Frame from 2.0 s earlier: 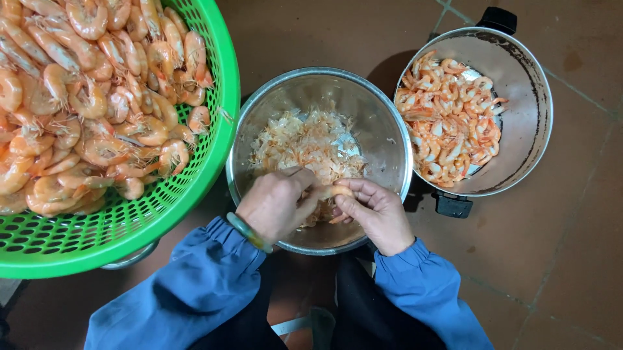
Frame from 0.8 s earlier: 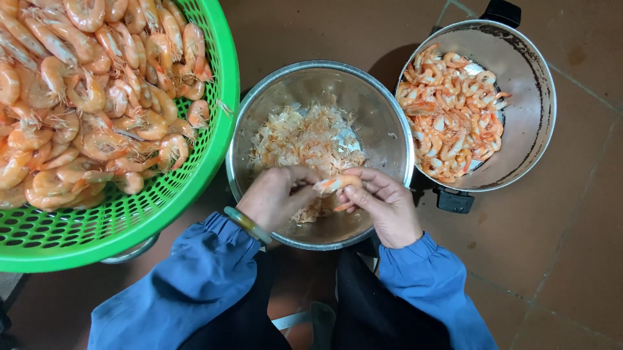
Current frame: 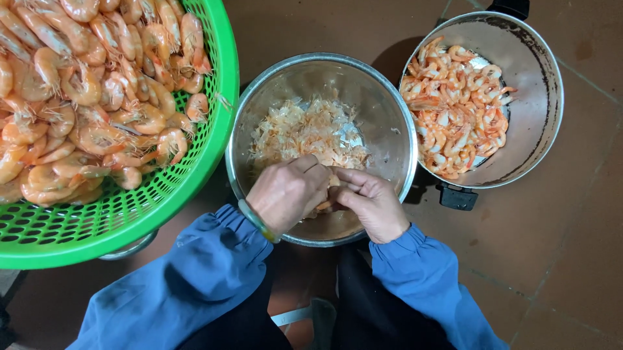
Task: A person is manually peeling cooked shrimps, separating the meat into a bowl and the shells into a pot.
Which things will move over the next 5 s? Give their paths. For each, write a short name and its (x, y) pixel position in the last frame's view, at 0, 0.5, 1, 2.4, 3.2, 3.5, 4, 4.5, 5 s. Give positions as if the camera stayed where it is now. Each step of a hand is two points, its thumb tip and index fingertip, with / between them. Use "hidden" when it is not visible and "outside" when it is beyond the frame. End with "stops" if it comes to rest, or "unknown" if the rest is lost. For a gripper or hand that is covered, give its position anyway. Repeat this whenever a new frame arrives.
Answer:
cooked shrimp: (332, 181) (312, 198) (328, 195) (309, 171) (315, 198) (322, 205) (335, 204) (341, 202) hidden
cooked shrimp: (197, 107) (197, 107) (197, 107) (197, 107) (197, 107) (197, 107) (197, 107) (197, 107) (216, 110)
left hand: (328, 180)/(327, 179) (306, 184)/(315, 183) (322, 211)/(318, 199) (314, 176)/(314, 178) (312, 195)/(311, 205) (320, 195)/(318, 203) (307, 189)/(312, 164) (305, 172)/(296, 174) (196, 98)/(192, 85)
right hand: (331, 195)/(329, 170) (324, 201)/(315, 182) (324, 206)/(311, 170) (321, 183)/(322, 170) (321, 182)/(321, 177) (326, 180)/(327, 174) (351, 178)/(351, 174) (354, 177)/(354, 179) (424, 140)/(395, 136)

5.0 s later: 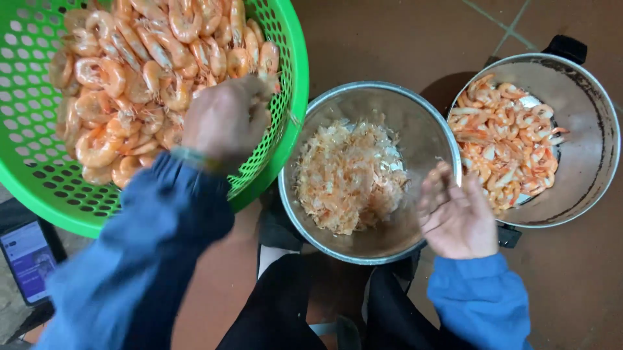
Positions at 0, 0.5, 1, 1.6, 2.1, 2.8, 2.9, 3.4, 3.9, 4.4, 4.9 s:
cooked shrimp: (283, 127) (306, 133) (375, 201) (378, 207) (377, 206) (377, 212) (379, 209) (379, 214) (374, 221) (377, 205) (370, 208)
left hand: (267, 115)/(265, 103) (292, 153)/(294, 140) (366, 204)/(362, 197) (345, 199)/(344, 198) (353, 195)/(352, 195) (359, 203)/(361, 205) (363, 204)/(364, 205) (369, 210)/(367, 211) (362, 210)/(363, 214) (364, 203)/(370, 196) (363, 196)/(365, 190)
right hand: (474, 176)/(444, 168) (402, 189)/(391, 176) (370, 215)/(368, 191) (380, 212)/(373, 195) (380, 208)/(377, 194) (375, 212)/(374, 201) (378, 210)/(376, 199) (375, 219)/(374, 204) (373, 224)/(371, 210) (374, 219)/(376, 193) (371, 219)/(372, 196)

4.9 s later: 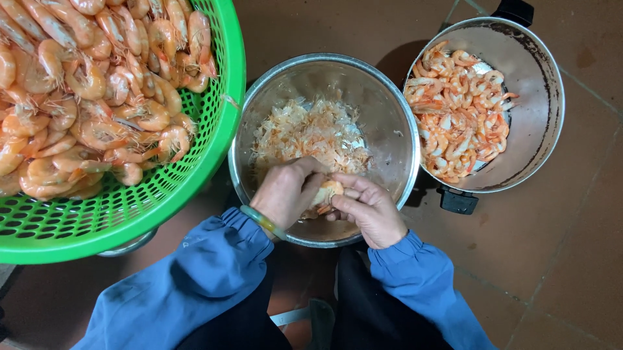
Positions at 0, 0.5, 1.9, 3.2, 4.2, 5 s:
cooked shrimp: (329, 190) (323, 197) (320, 170) (317, 180) (405, 168) hidden
left hand: (322, 178)/(323, 171) (298, 187)/(303, 172) (337, 179)/(332, 167) (317, 186)/(310, 191) (318, 156)/(299, 167) (178, 139)/(184, 131)
right hand: (332, 201)/(331, 176) (330, 204)/(324, 180) (335, 181)/(330, 180) (325, 188)/(324, 179) (412, 161)/(422, 152) (376, 161)/(376, 149)

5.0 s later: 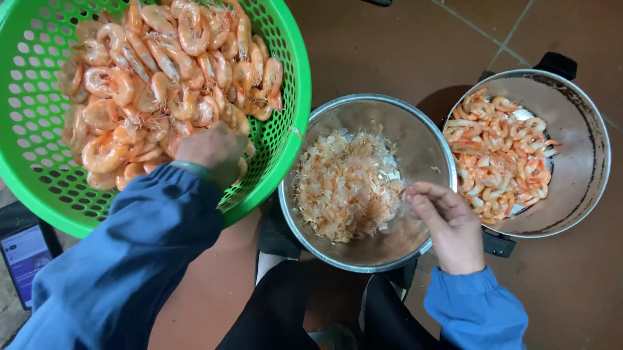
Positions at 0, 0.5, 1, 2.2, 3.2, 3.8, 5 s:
cooked shrimp: (239, 167) (376, 187) (372, 208) (370, 213) (359, 218) (370, 218) (367, 198)
left hand: (238, 159)/(242, 153) (371, 198)/(364, 194) (352, 208)/(357, 205) (357, 208)/(357, 210) (355, 209)/(364, 210) (353, 241)/(359, 226) (365, 206)/(362, 184)
right hand: (415, 197)/(416, 185) (376, 203)/(372, 190) (372, 215)/(374, 200) (365, 222)/(367, 203) (371, 224)/(366, 203) (371, 233)/(362, 199) (381, 208)/(371, 208)

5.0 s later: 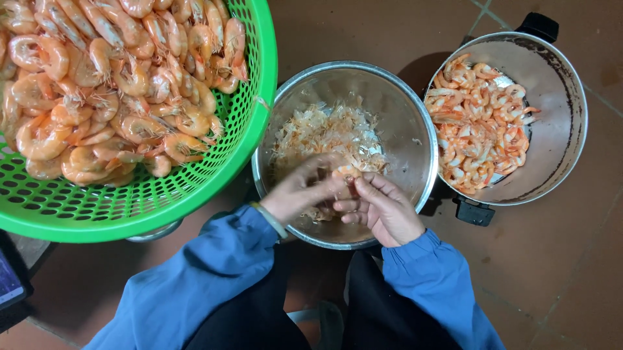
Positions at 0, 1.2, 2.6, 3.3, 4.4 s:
cooked shrimp: (346, 173) (330, 189) (351, 207) hidden hidden
cooked shrimp: (235, 41) (235, 41) (235, 41) (235, 41) (344, 150)
left hand: (343, 181)/(340, 159) (336, 204)/(333, 201) (343, 191)/(350, 173) (220, 72)/(237, 80) (292, 161)/(310, 167)
right hand: (360, 182)/(350, 183) (347, 186)/(353, 165) (352, 187)/(351, 189) (434, 155)/(437, 145) (361, 176)/(397, 125)

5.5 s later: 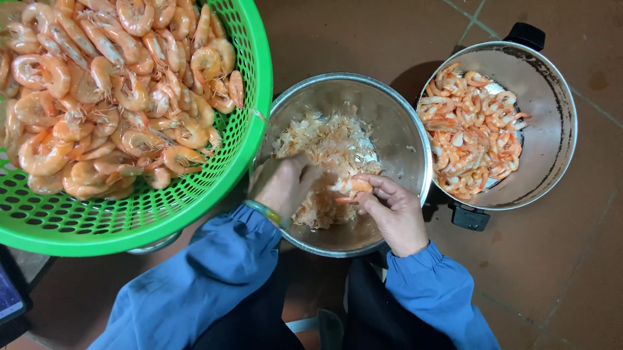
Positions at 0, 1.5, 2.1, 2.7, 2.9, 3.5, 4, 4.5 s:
cooked shrimp: (352, 186) (348, 205) (338, 209) (342, 224) (340, 211) (339, 214) (330, 209) (330, 181)
left hand: (316, 170)/(310, 173) (344, 198)/(344, 196) (334, 199)/(339, 202) (333, 211)/(341, 204) (305, 187)/(310, 184) (339, 198)/(339, 197) (334, 204)/(332, 198) (346, 185)/(340, 187)
right hand: (361, 196)/(360, 176) (349, 220)/(339, 196) (343, 214)/(344, 203) (347, 216)/(334, 185) (353, 211)/(342, 186) (344, 210)/(337, 186) (343, 204)/(338, 204) (347, 194)/(344, 195)

